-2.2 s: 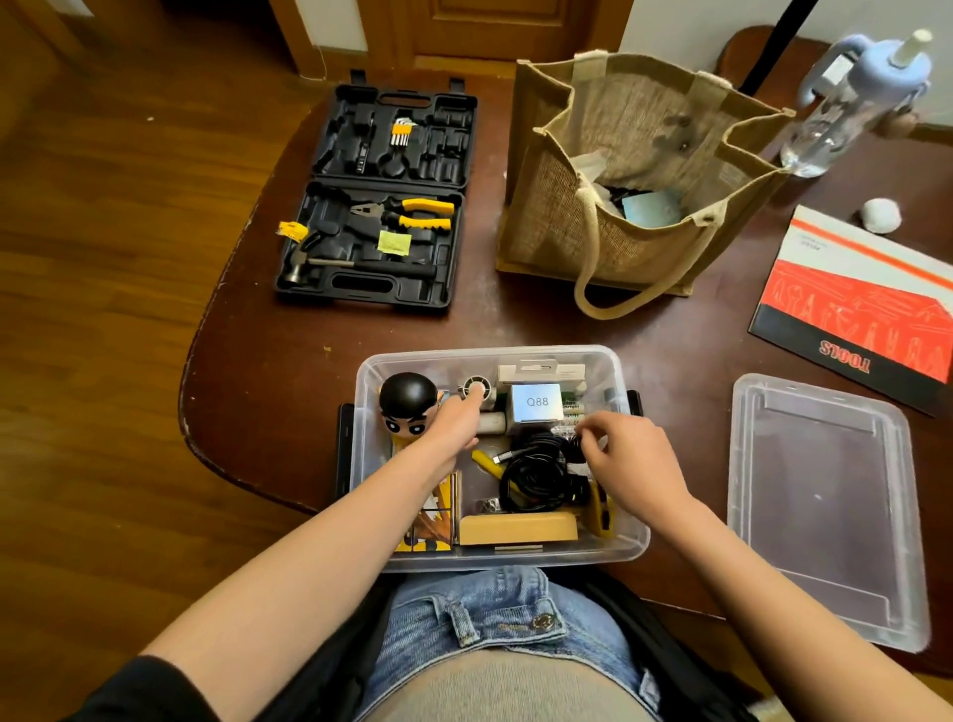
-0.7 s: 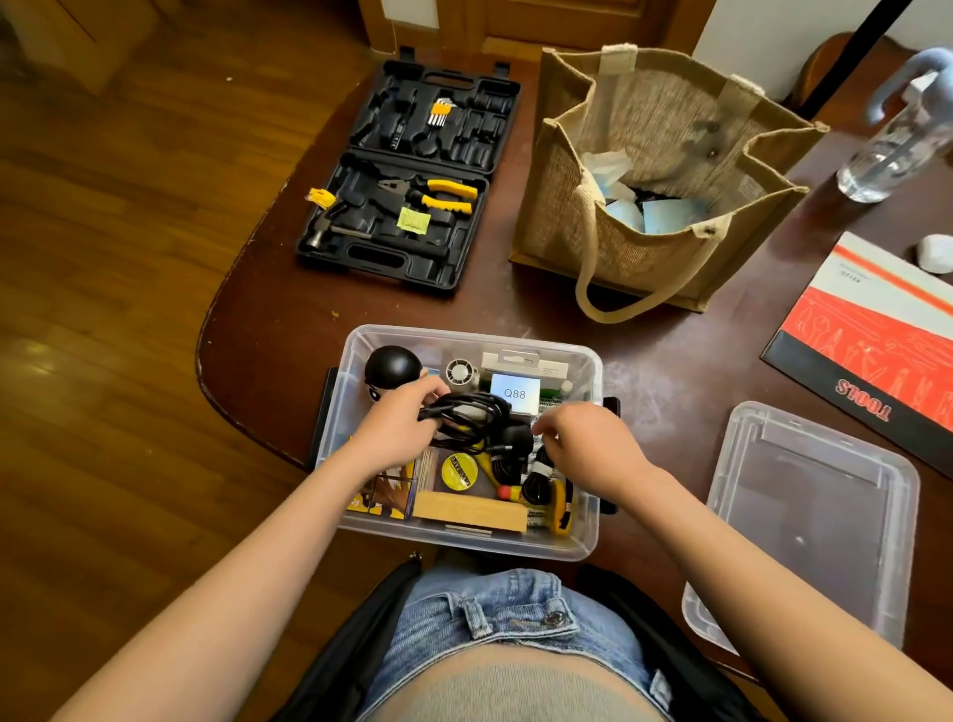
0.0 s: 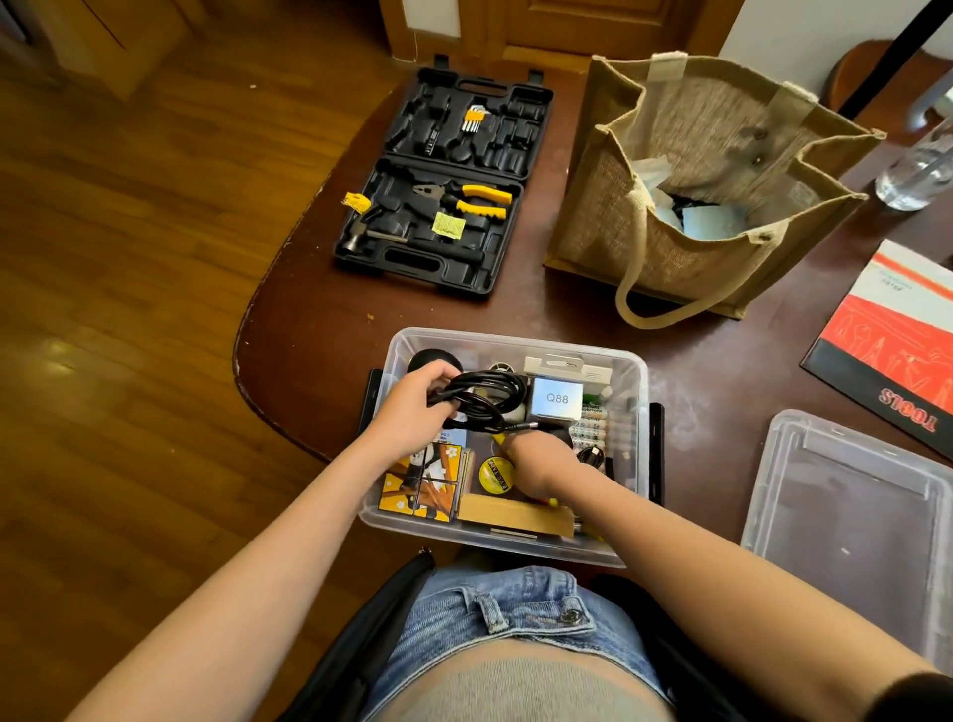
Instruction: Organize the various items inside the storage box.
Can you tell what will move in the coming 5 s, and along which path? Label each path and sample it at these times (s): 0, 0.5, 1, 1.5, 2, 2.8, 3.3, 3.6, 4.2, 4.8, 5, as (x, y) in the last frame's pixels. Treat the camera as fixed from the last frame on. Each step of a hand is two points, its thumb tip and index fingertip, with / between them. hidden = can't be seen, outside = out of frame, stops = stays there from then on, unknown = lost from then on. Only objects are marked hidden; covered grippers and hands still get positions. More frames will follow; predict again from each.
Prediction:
coiled black cable: (485, 397) (480, 397) (479, 391) (479, 391) (487, 398) (505, 429) (505, 439) (506, 440) (503, 440) stops
yellow utility knife: (502, 441) hidden hidden hidden (550, 491) (530, 493) stops
left hand: (455, 402)/(468, 385) (457, 400)/(468, 385) (457, 395)/(467, 382) (454, 395)/(465, 383) (461, 402)/(476, 387) (476, 422)/(496, 412) (474, 434)/(496, 426) (459, 431)/(488, 425) (478, 432)/(498, 419) (461, 415)/(479, 398) (465, 417)/(473, 409)
right hand: (519, 464)/(507, 456) (499, 457)/(498, 453) (502, 460)/(496, 450) (492, 468)/(495, 457) (556, 485)/(555, 475) (537, 447)/(557, 453) (538, 442)/(550, 447) (538, 459)/(537, 423) (553, 451)/(541, 431) (529, 454)/(537, 446) (519, 458)/(533, 458)

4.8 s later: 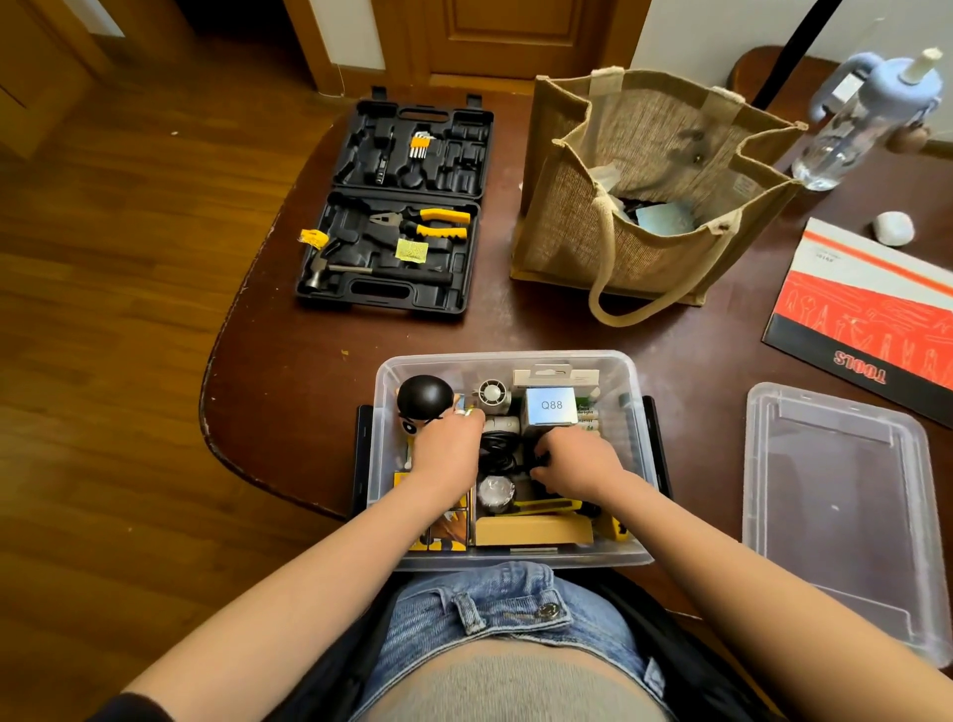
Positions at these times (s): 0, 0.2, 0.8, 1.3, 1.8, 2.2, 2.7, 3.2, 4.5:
tape roll with yellow label: (496, 493) (496, 493) (496, 493) (496, 493) (504, 488) (506, 487) (509, 485) (452, 430) hidden
small black cable with white tie: (592, 465) (592, 465) (592, 465) (592, 465) (606, 462) (559, 476) (560, 477) (552, 480) (515, 490)
left hand: (459, 438)/(474, 418) (464, 440)/(469, 430) (479, 444)/(468, 426) (482, 455)/(492, 445) (492, 474)/(488, 479) (508, 491)/(509, 458) (512, 495)/(518, 457) (462, 428)/(466, 428) (479, 428)/(495, 426)
right hand: (532, 466)/(538, 457) (524, 472)/(536, 470) (504, 447)/(516, 482) (509, 495)/(510, 481) (550, 486)/(523, 480) (573, 483)/(563, 473) (563, 482)/(566, 476) (559, 480)/(572, 479) (532, 495)/(528, 481)

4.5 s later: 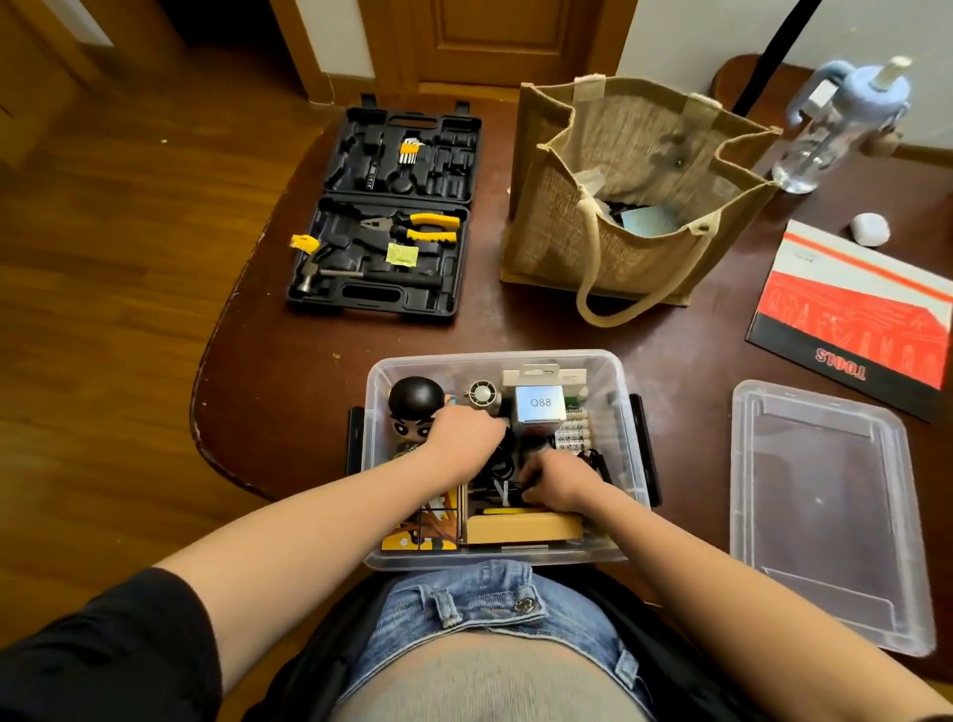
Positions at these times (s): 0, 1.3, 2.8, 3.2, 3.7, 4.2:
coiled black cable: (503, 451) (493, 443) (494, 438) (491, 437) (496, 441) (484, 444)
small black cable with white tie: (506, 488) (499, 462) (502, 473) (491, 466) (532, 481) (576, 496)
left hand: (470, 428)/(486, 426) (476, 430)/(480, 429) (482, 433)/(481, 419) (478, 437)/(484, 419) (495, 467)/(507, 464) (478, 468)/(499, 473)
right hand: (524, 494)/(519, 480) (514, 465)/(515, 452) (519, 478)/(520, 469) (500, 473)/(511, 476) (499, 472)/(521, 476) (581, 456)/(571, 454)

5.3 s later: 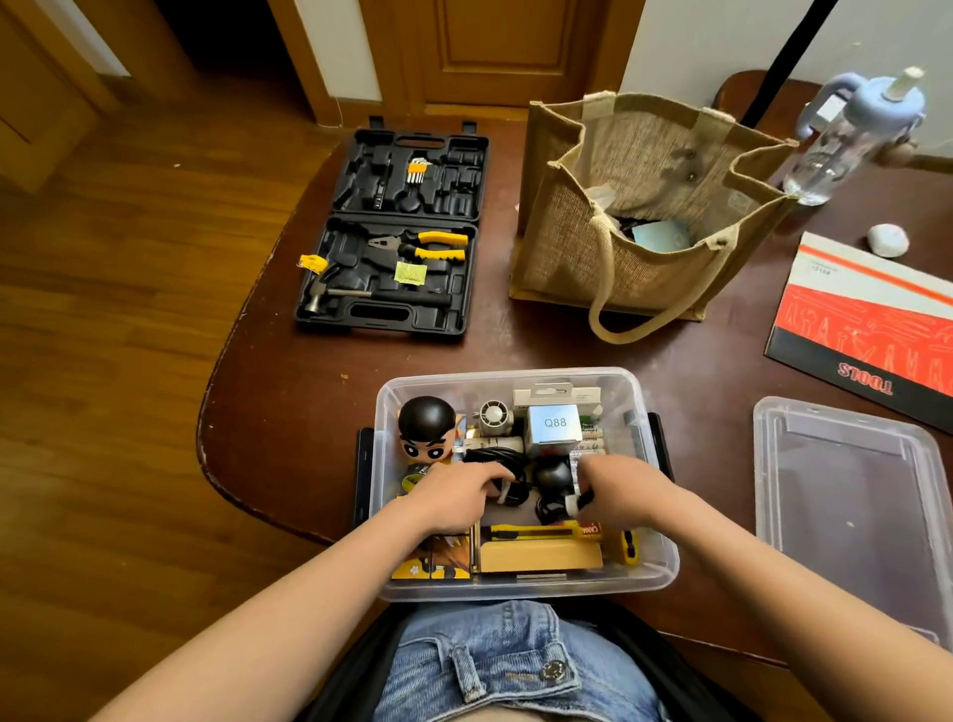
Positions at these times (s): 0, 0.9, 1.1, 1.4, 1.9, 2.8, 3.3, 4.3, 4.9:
yellow utility knife: (530, 530) (530, 530) (520, 535) (527, 533) (535, 531) (561, 490) (598, 454) hidden hidden
small black cable with white tie: (558, 506) (510, 520) (518, 523) stops
left hand: (480, 482)/(515, 471) (489, 484)/(503, 484) (497, 493)/(513, 496) (487, 510)/(519, 512) (482, 518)/(493, 517) (551, 494)/(559, 472) (555, 511)/(559, 499) (530, 472)/(541, 449) (514, 457)/(536, 434)
right hand: (578, 506)/(587, 495) (531, 526)/(541, 507) (525, 525)/(539, 512) (558, 517)/(557, 511) (562, 519)/(559, 518) (576, 521)/(610, 530) (604, 480)/(606, 479) (607, 473)/(591, 472) (564, 482)/(548, 455)

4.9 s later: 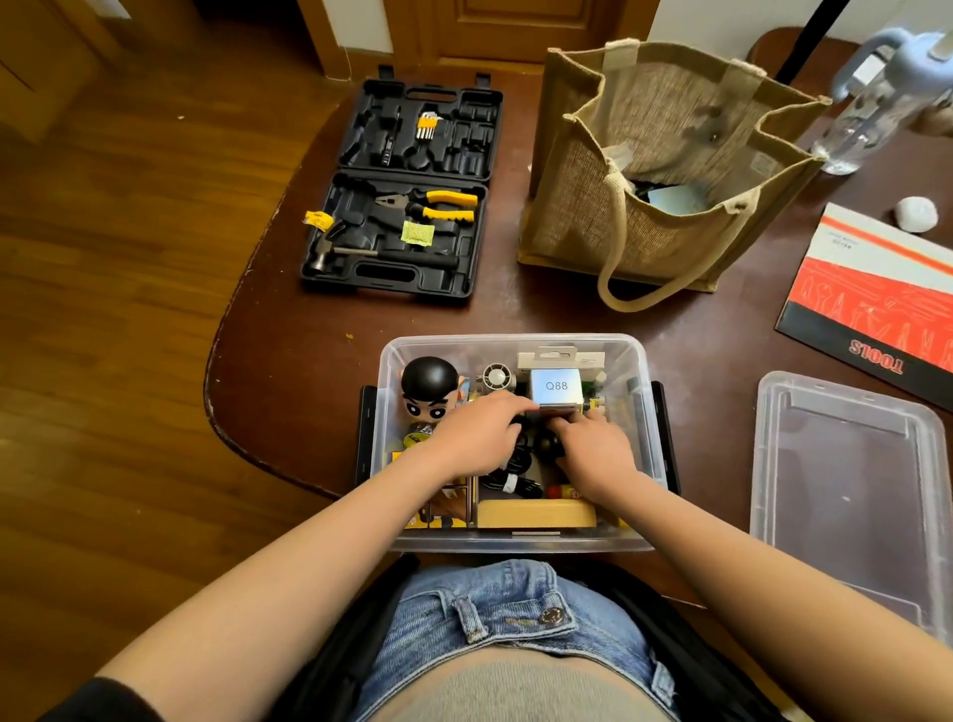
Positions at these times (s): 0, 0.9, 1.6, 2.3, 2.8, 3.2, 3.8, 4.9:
yellow tape measure: (621, 505) (619, 516) (569, 448) (565, 441) (584, 438) (565, 428) (548, 428) (549, 430)
round black gadget: (548, 445) (552, 465) stops
left hand: (515, 419)/(538, 398) (484, 425)/(498, 420) (495, 413)/(513, 403) (546, 452)/(552, 432) (506, 434)/(522, 410) (492, 418)/(521, 408) (503, 443)/(505, 452) (527, 475)/(542, 449)
right hand: (563, 446)/(549, 420) (599, 463)/(598, 463) (594, 446)/(584, 422) (559, 450)/(556, 417) (597, 440)/(584, 426) (584, 433)/(573, 426) (567, 445)/(559, 425) (559, 433)/(564, 427)

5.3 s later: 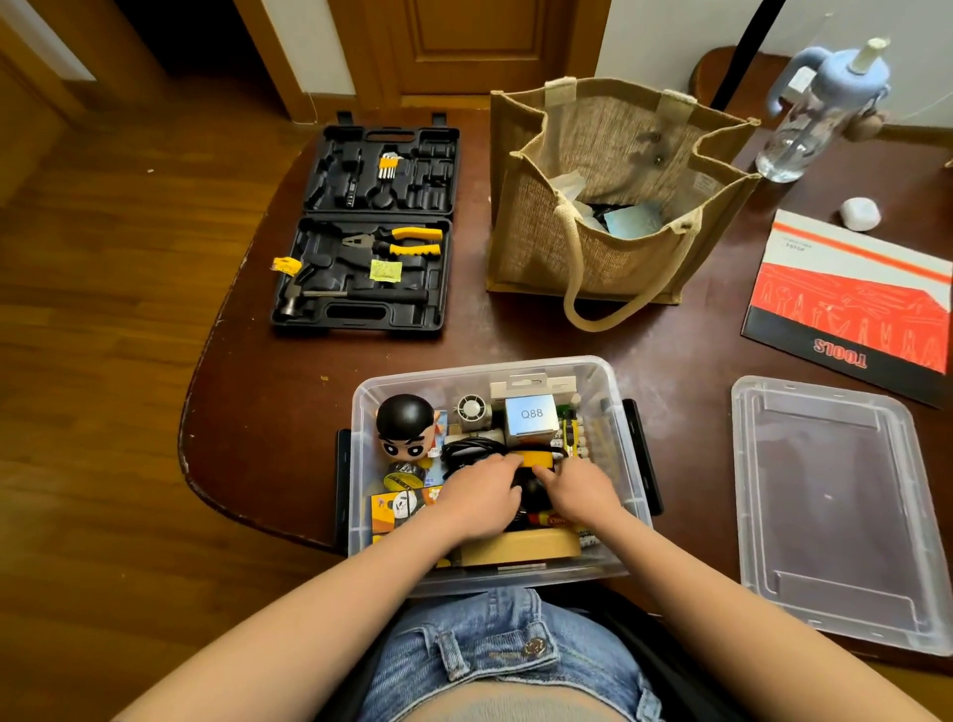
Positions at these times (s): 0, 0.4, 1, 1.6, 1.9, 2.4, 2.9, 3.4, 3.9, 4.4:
left hand: (519, 483)/(520, 452) (506, 458)/(513, 450) (515, 459)/(513, 455) (516, 458)/(508, 454) (522, 456)/(513, 453) (498, 475)/(517, 463) (489, 484)/(511, 467) (398, 440)/(419, 435) (381, 455)/(389, 444) (381, 476)/(393, 458)
right hand: (533, 465)/(553, 490) (550, 483)/(548, 484) (560, 470)/(559, 461) (551, 478)/(557, 461) (551, 488)/(545, 470) (555, 491)/(542, 486) (549, 487)/(545, 491) (455, 476)/(459, 485) (432, 456)/(436, 456) (426, 456)/(427, 460)

